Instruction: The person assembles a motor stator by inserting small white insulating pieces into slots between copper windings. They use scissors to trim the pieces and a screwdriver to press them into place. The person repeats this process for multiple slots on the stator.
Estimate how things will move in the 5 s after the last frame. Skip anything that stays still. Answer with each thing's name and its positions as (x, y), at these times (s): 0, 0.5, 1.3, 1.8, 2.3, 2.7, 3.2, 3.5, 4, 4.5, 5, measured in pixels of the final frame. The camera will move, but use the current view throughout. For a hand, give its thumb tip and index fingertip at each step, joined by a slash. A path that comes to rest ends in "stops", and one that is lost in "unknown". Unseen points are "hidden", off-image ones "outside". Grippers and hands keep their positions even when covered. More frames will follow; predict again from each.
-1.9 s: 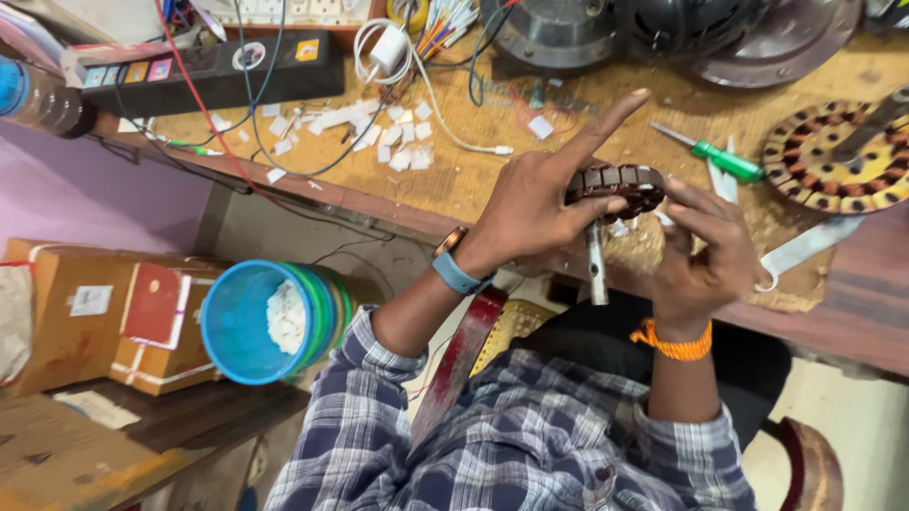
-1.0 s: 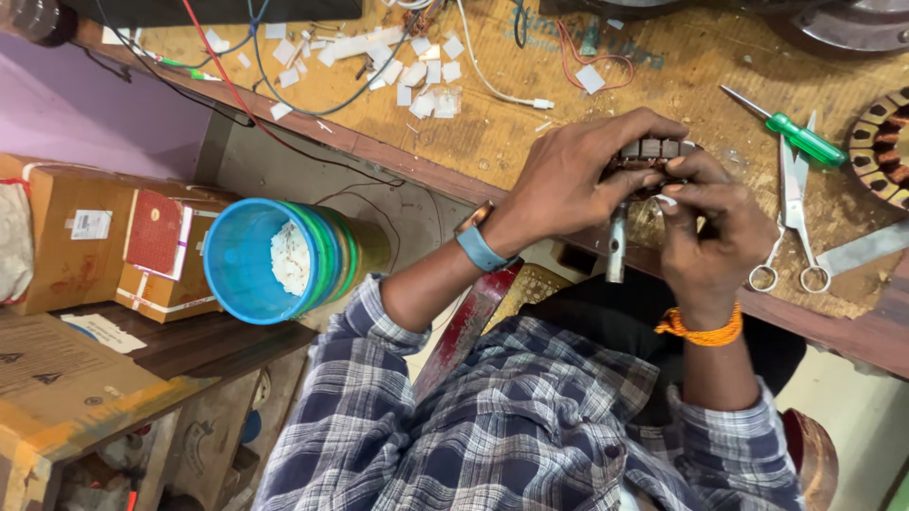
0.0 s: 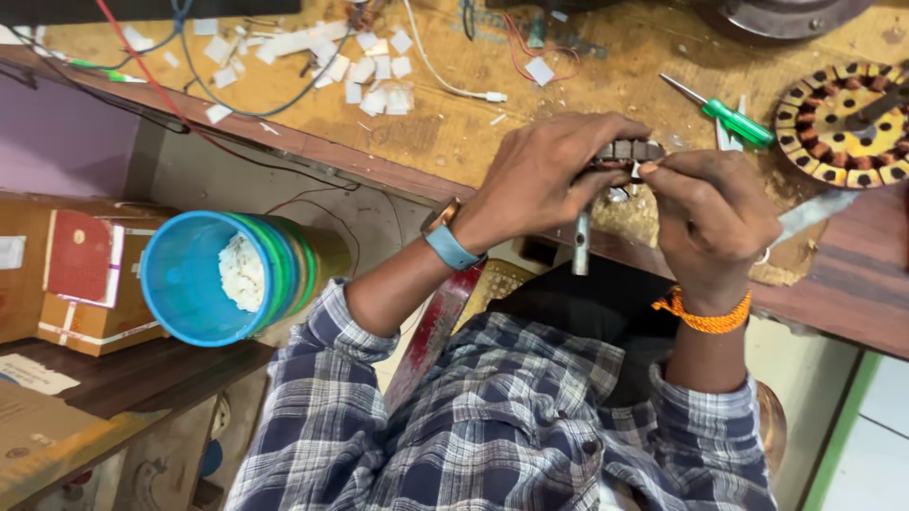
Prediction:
small copper-wound stator with metal shaft: (619, 158) (616, 172) (640, 165) (642, 164) (634, 158) (638, 149) (631, 137) (633, 147) (605, 189) (599, 200) (621, 208)
small white insulating piece: (636, 170) (641, 184) (649, 175) (642, 172) (638, 167) (645, 154) (639, 140) (627, 164) (609, 200) (609, 216) (624, 219)
left hand: (619, 177)/(633, 130) (630, 184)/(652, 132) (636, 187)/(642, 144) (640, 183)/(629, 150) (631, 180)/(625, 138) (626, 171)/(627, 126) (630, 159)/(613, 124) (630, 174)/(617, 130) (603, 218)/(608, 155) (607, 221)/(589, 168) (615, 246)/(635, 174)
right hand: (651, 167)/(656, 169) (648, 179)/(667, 176) (661, 182)/(673, 182) (660, 183)/(660, 179) (650, 180)/(649, 174) (661, 165)/(651, 154) (658, 145)/(651, 144) (648, 155)/(639, 149) (614, 210)/(636, 172) (609, 225)/(626, 181) (618, 215)/(649, 188)

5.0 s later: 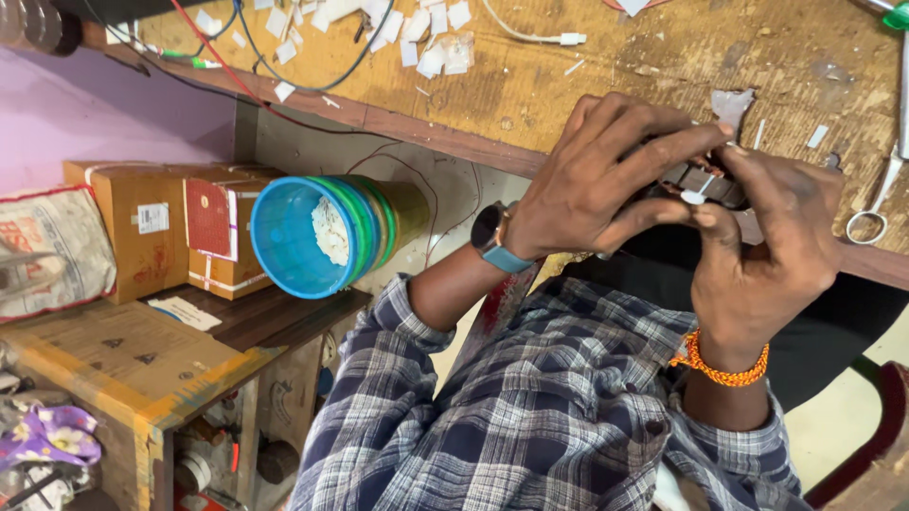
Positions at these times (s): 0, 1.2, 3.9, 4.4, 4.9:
small copper-wound stator with metal shaft: (693, 180) (683, 170) (776, 79) stops
steel scissors: (895, 163) (895, 163) hidden (907, 361) (698, 325)
small white insulating piece: (695, 196) (686, 212) hidden hidden hidden
left hand: (682, 226)/(711, 140) (684, 219)/(686, 154) (406, 162)/(401, 154) (717, 258)/(733, 243) (739, 270)/(737, 260)

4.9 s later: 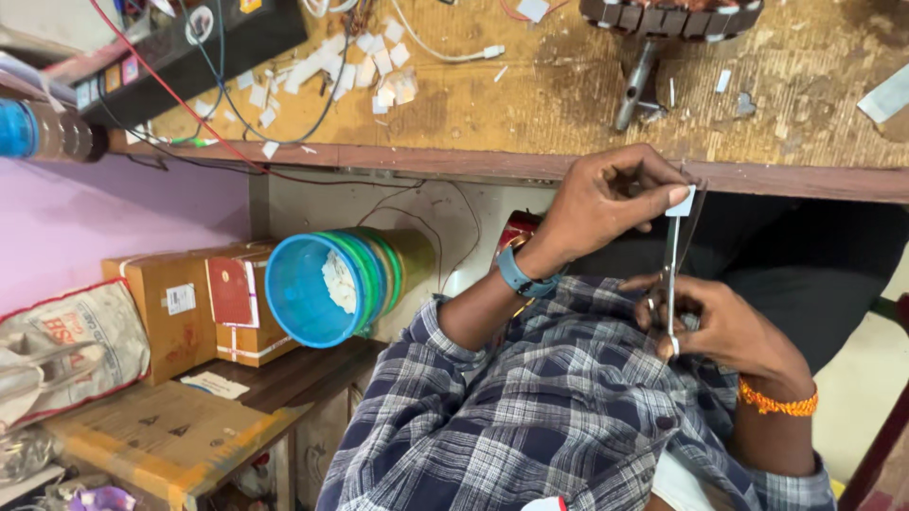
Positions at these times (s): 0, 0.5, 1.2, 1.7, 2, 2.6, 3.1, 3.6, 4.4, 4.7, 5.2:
steel scissors: (672, 263) (693, 234) (686, 224) (683, 220) (685, 225) (829, 229) (869, 170) (857, 143) (660, 203) (657, 204) (653, 207)
small white insulating piece: (680, 200) (678, 192) (667, 178) (661, 183) (661, 188) (695, 172) (707, 163) (707, 194) (651, 147) (644, 151) (633, 157)
left hand: (679, 193)/(679, 187) (669, 185)/(667, 180) (657, 168)/(658, 163) (653, 173)/(650, 171) (653, 175)/(649, 174) (684, 166)/(659, 175) (706, 172)/(686, 178) (695, 210)/(717, 170) (645, 137)/(644, 133) (640, 140)/(637, 134) (630, 143)/(627, 142)
right hand: (649, 355)/(627, 285) (670, 338)/(653, 265) (686, 314)/(667, 278) (682, 317)/(666, 269) (678, 311)/(670, 282) (685, 192)/(727, 183) (720, 164)/(756, 169) (719, 199)/(749, 181) (642, 314)/(617, 246) (642, 315)/(615, 252) (642, 309)/(626, 268)

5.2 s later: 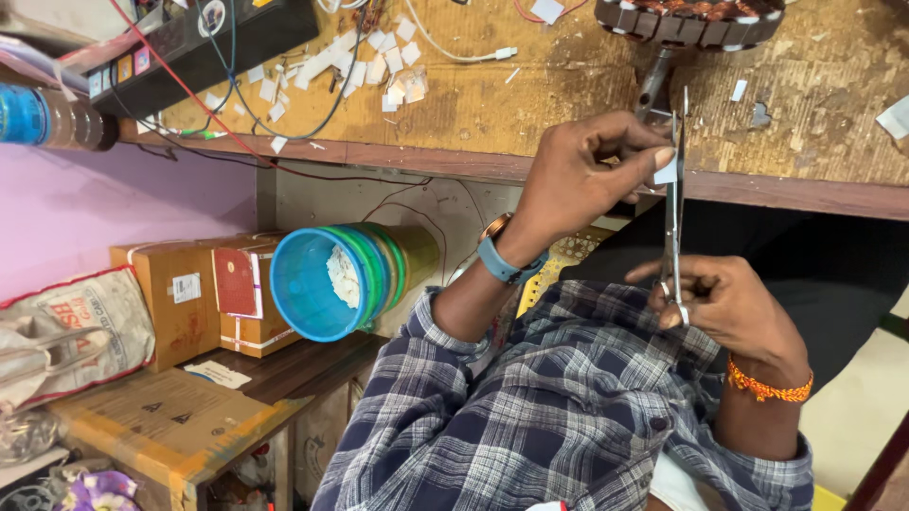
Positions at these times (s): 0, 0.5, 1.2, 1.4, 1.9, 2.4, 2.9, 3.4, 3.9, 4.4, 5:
steel scissors: (675, 220) (783, 192) (676, 232) (675, 230) (779, 227) (873, 214) (890, 179) outside (708, 213) (707, 213) (847, 183)
small white insulating piece: (665, 168) (662, 111) (688, 158) (682, 156) (642, 136) (655, 170) (723, 205) (758, 202) (726, 142) (719, 135) (704, 149)
left hand: (664, 153)/(660, 152) (640, 122)/(642, 117) (674, 157)/(678, 146) (666, 156)/(670, 149) (625, 146)/(642, 110) (633, 174)/(649, 155) (698, 223)/(720, 202) (736, 208)/(748, 187) (709, 148)/(717, 140) (705, 135)/(712, 132) (674, 145)/(699, 132)
right hand: (653, 321)/(641, 278) (681, 291)/(678, 236) (639, 316)/(640, 269) (640, 313)/(640, 281) (736, 295)/(743, 249) (789, 218)/(846, 153) (744, 220)/(784, 195) (771, 211)/(809, 191) (666, 316)/(659, 251) (666, 305)/(666, 255) (789, 267)/(810, 216)

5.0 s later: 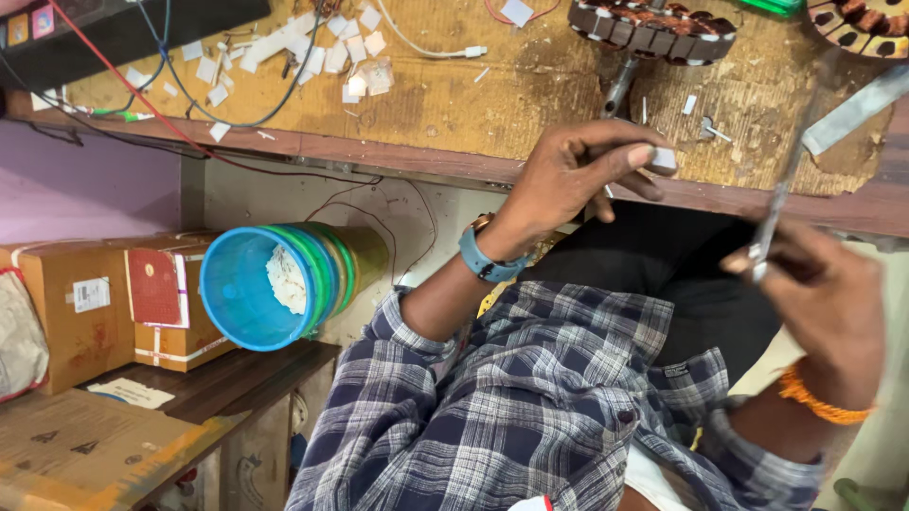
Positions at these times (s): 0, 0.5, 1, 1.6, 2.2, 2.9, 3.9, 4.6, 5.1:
steel scissors: (781, 192) (786, 94) stops
small white insulating piece: (663, 159) (638, 213) (652, 184) (685, 199) (698, 206) (682, 185) (705, 173) (681, 164) (685, 183)
left hand: (638, 154)/(658, 143) (621, 207)/(625, 199) (643, 187)/(646, 178) (671, 196)/(679, 184) (692, 212)/(686, 199) (661, 192)/(658, 184) (691, 177)/(690, 157) (672, 175)/(676, 154) (673, 193)/(676, 171)
right hand: (730, 268)/(746, 222) (791, 169)/(788, 123) (667, 195)/(676, 173) (707, 199)/(715, 181) (700, 207)/(721, 203) (687, 174)/(696, 167) (709, 192)/(713, 166) (682, 163)/(702, 157) (688, 184)/(707, 186)

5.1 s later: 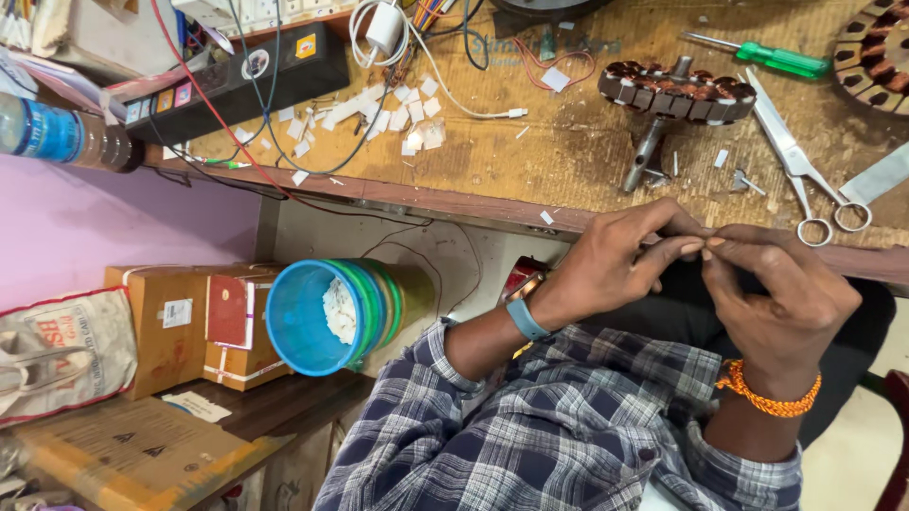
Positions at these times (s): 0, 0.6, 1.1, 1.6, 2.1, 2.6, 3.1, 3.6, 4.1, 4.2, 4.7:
small copper-wound stator with metal shaft: (676, 94) (676, 94) (676, 94) (676, 94) (676, 94) (676, 94) (664, 119) (649, 114) (651, 150) (652, 153) (661, 161)
small white insulating piece: (706, 240) (704, 233) (699, 210) (663, 215) (674, 261) (642, 342) (593, 462) (648, 325) (689, 224) (653, 188) (662, 196)
left hand: (694, 248)/(697, 228) (693, 234)/(695, 226) (678, 215)/(679, 206) (652, 223)/(648, 204) (656, 279)/(687, 239) (647, 262)/(703, 251) (626, 222)/(675, 157) (627, 140)/(661, 89) (655, 174)/(693, 86) (658, 177)/(692, 85) (656, 181)/(682, 120)
right hand: (709, 240)/(727, 243) (716, 226)/(729, 220) (709, 198)/(719, 202) (670, 220)/(682, 216) (687, 253)/(689, 246) (684, 254)/(683, 248) (656, 489)/(639, 468) (727, 472)/(721, 456) (707, 213)/(719, 220) (670, 181)/(679, 193) (667, 187)/(677, 191)

